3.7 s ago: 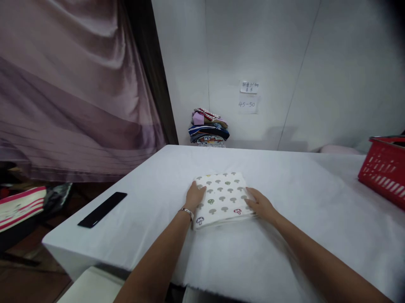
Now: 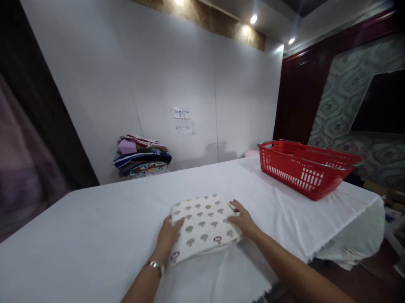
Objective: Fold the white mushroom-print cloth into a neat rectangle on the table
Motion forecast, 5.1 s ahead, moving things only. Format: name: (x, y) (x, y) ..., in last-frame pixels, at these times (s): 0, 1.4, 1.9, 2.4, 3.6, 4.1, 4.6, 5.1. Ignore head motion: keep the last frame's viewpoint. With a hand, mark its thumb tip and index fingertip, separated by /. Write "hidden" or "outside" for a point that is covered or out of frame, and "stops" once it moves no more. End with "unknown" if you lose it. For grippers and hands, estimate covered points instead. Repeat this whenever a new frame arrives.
left hand: (182, 218)/(174, 217) (194, 255)/(197, 243) (203, 254)/(205, 243) (203, 249)/(206, 242) (208, 251)/(210, 244) (213, 251)/(213, 241) (213, 248)/(215, 239) (215, 250)/(216, 243)
right hand: (229, 219)/(228, 204) (225, 254)/(215, 241) (226, 249)/(216, 240) (226, 243)/(217, 238) (234, 245)/(224, 240) (234, 241)/(226, 239) (239, 238)/(230, 232) (238, 244)/(230, 236)

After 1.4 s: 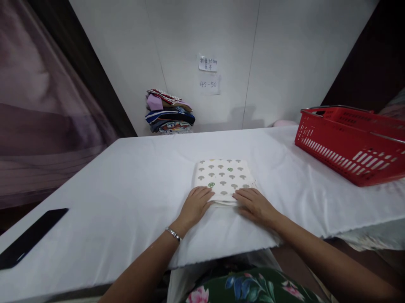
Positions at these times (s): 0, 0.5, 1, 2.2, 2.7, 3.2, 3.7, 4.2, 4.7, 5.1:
left hand: (212, 203)/(216, 195) (221, 204)/(223, 196) (221, 200)/(224, 196) (225, 203)/(227, 199) (230, 204)/(230, 197) (230, 202)/(233, 196) (232, 204)/(233, 199) (232, 201)/(233, 197) (233, 202)/(234, 199) (232, 200)/(238, 192)
right hand: (241, 209)/(232, 197) (242, 206)/(234, 197) (242, 201)/(235, 196) (250, 205)/(242, 198) (251, 202)/(243, 198) (256, 200)/(248, 193) (255, 205)/(248, 197) (254, 202)/(246, 197) stops

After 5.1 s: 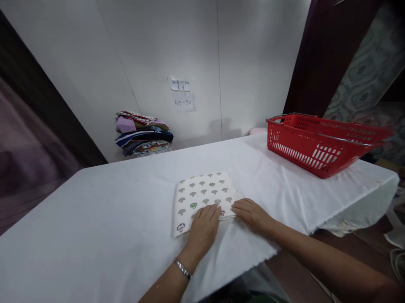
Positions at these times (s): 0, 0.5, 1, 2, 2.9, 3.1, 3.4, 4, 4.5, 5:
left hand: (216, 218)/(222, 208) (221, 218)/(229, 206) (228, 218)/(232, 208) (225, 217)/(225, 213) (191, 200)/(185, 195) (188, 190)/(183, 189) (183, 185)/(176, 182) (175, 211)/(171, 201) (171, 222)/(173, 210) (173, 223)/(174, 214)
right hand: (238, 215)/(230, 211) (238, 212)/(229, 204) (224, 176)/(227, 168) (214, 197)/(213, 188) (215, 189)/(216, 179) (215, 188)/(216, 179) (208, 187)/(211, 178) (210, 205)/(208, 194) (213, 220)/(202, 212) (210, 215)/(200, 209)

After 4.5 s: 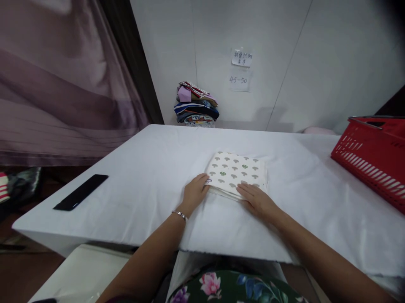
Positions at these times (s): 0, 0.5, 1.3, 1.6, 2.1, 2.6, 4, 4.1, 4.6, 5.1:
left hand: (206, 185)/(210, 177) (208, 187)/(210, 180) (219, 186)/(223, 180) (226, 196)/(232, 195) (222, 195)/(229, 187) (222, 193)/(227, 190) (219, 206)/(224, 198) (216, 206)/(221, 196) (212, 206)/(217, 197) (207, 194)/(201, 193)
right hand: (243, 200)/(235, 189) (242, 195)/(234, 186) (243, 191)/(232, 181) (243, 191)/(232, 182) (242, 191)/(232, 182) (242, 191)/(234, 183) (222, 193)/(215, 185) (220, 192)/(213, 184) (219, 193)/(214, 188) (218, 193)/(214, 188)

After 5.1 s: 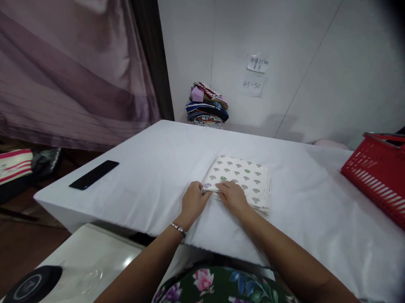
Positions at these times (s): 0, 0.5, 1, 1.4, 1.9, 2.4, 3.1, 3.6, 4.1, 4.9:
left hand: (208, 192)/(203, 190) (211, 186)/(205, 178) (210, 184)/(205, 176) (208, 187)/(215, 177) (215, 192)/(229, 184) (229, 199)/(236, 187) stops
right hand: (220, 192)/(216, 187) (221, 192)/(216, 184) (257, 202)/(245, 188) (257, 203)/(249, 193) (257, 206)/(249, 193) (271, 181)/(266, 180) (263, 175)/(266, 179) (266, 177)/(266, 179) (265, 172)/(265, 175) (265, 168)/(267, 173)

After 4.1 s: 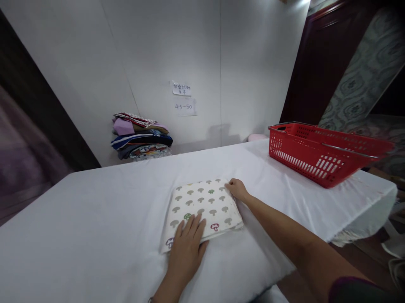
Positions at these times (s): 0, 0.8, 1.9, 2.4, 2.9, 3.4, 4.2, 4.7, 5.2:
white mushroom-print cloth: (202, 208) (202, 209) (202, 208) (202, 208) (203, 208) (204, 209) (203, 211) (190, 200) (196, 201)
left hand: (203, 239)/(206, 221) (203, 239)/(206, 221) (205, 239)/(207, 221) (205, 241)/(207, 221) (200, 219)/(195, 205) (195, 203)/(188, 192) (183, 206)/(176, 207) (173, 184)/(169, 179) (196, 232)/(198, 220)
right hand: (226, 185)/(228, 189) (225, 182)/(228, 185) (230, 198)/(233, 200) (232, 198)/(234, 201) (209, 208)/(208, 191) (209, 209)/(211, 193) (208, 190)/(209, 178) (208, 187)/(208, 186) (219, 197)/(220, 192)

